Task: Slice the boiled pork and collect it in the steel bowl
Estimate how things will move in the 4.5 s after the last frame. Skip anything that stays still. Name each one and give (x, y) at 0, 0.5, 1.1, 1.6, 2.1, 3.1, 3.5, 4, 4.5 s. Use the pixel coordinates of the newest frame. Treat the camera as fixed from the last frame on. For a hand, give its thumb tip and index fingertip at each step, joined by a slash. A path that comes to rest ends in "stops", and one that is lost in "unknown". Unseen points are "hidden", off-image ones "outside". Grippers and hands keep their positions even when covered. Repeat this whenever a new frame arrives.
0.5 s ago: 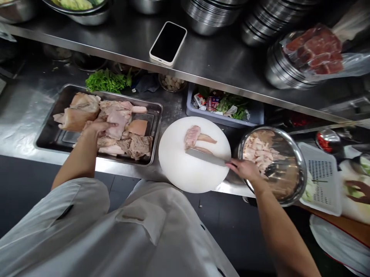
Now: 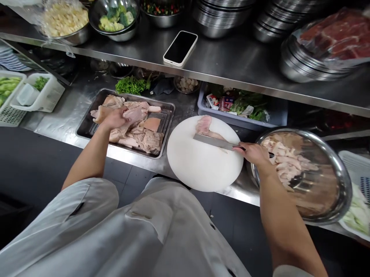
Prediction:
steel cleaver with black handle: (215, 142) (228, 168) (254, 190) (201, 155) (200, 176) (221, 193) (232, 202) (235, 197) (230, 179)
large pale boiled pork slab: (133, 116) (152, 112) (215, 144) (178, 133) (152, 125) (131, 124) stops
left hand: (132, 119)/(128, 112) (146, 110)/(141, 102) (208, 140)/(199, 130) unknown
right hand: (234, 148)/(238, 146) (239, 187)/(240, 185) (244, 211)/(244, 215) (198, 172)/(199, 171) (204, 209)/(206, 203) unknown

